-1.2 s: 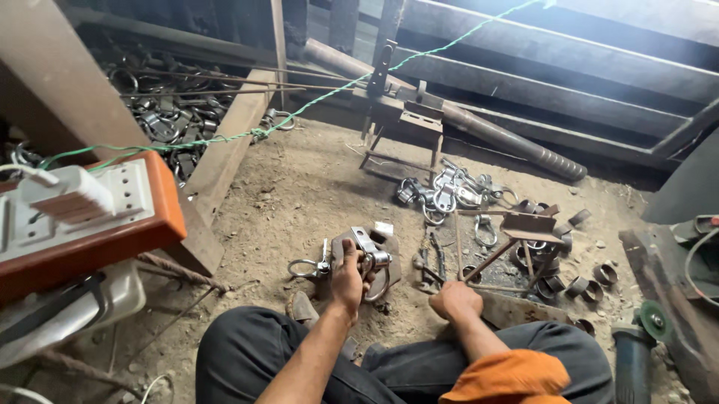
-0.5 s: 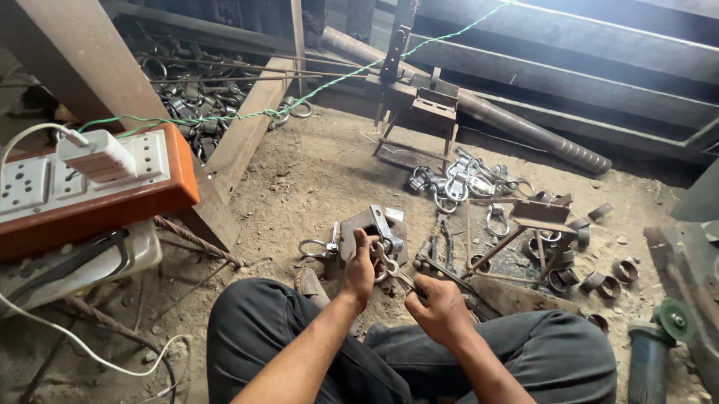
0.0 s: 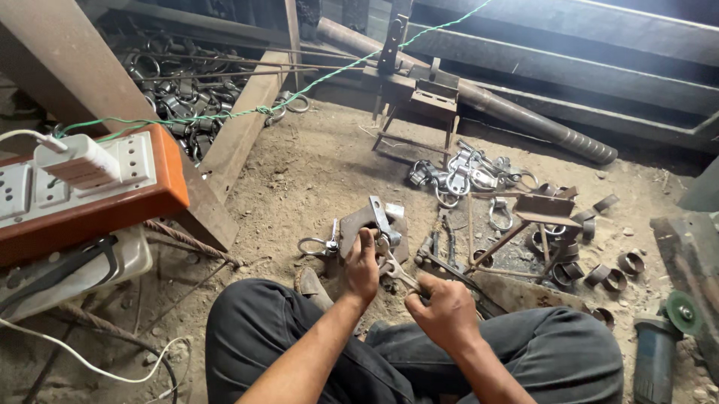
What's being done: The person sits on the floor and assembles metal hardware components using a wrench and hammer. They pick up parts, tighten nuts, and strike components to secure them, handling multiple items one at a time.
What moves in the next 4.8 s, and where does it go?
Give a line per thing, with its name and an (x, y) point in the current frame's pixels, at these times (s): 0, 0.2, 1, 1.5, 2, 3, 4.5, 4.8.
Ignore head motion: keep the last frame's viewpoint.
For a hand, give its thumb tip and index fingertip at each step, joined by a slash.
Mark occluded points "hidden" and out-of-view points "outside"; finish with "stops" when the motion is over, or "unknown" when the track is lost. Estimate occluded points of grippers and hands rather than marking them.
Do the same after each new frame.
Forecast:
shiny metal bracket with ring and bolt: (384, 230) (380, 227) (384, 228) (388, 228) (390, 235) (393, 253) (393, 264) (390, 267)
steel wrench: (404, 278) (409, 273) (398, 298) (388, 294) (434, 267) (414, 272) (416, 267) (411, 271)
slim steel spanner: (401, 272) (401, 266) (392, 282) (373, 296) (370, 296) (371, 309) (366, 308) (359, 307)
left hand: (361, 231)/(373, 232) (363, 227)/(373, 229) (394, 247)/(390, 232) (381, 253)/(394, 235) (385, 256)/(399, 232) (383, 243)/(393, 254) (379, 241)/(384, 259) (382, 242)/(384, 261)
right hand: (411, 292)/(422, 296) (416, 289)/(421, 285) (400, 301)/(398, 280) (378, 312)/(373, 303) (413, 275)/(417, 255) (406, 282)/(405, 261) (422, 275)/(420, 261) (416, 281)/(413, 266)

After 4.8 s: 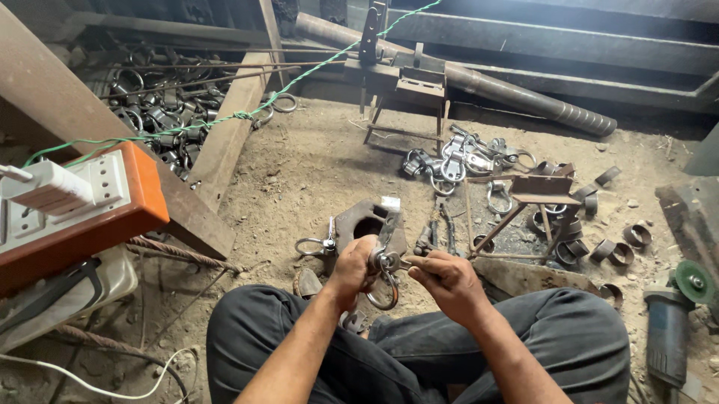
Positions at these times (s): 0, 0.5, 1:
shiny metal bracket with ring and bolt: (383, 261) (382, 257) (371, 230)
steel wrench: (404, 264) (402, 265) (397, 277)
left hand: (373, 237)/(377, 256) (367, 233)/(375, 251) (354, 232)/(365, 234)
right hand: (410, 274)/(407, 258) (406, 271)/(402, 259) (403, 271)/(397, 280)

